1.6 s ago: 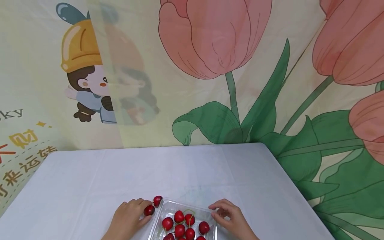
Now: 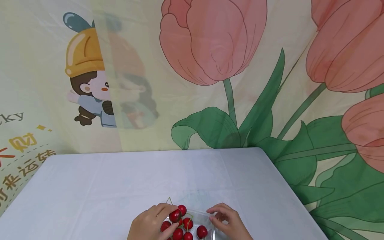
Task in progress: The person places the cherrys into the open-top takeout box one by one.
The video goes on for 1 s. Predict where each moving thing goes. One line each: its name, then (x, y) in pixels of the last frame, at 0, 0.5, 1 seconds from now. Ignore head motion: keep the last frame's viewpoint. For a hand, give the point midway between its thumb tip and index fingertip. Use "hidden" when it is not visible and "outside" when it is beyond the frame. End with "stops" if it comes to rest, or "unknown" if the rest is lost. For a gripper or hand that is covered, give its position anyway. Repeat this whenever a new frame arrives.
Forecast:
pair of red cherries: (178, 213) (191, 229) (191, 231)
left hand: (177, 217) (191, 232) (188, 236)

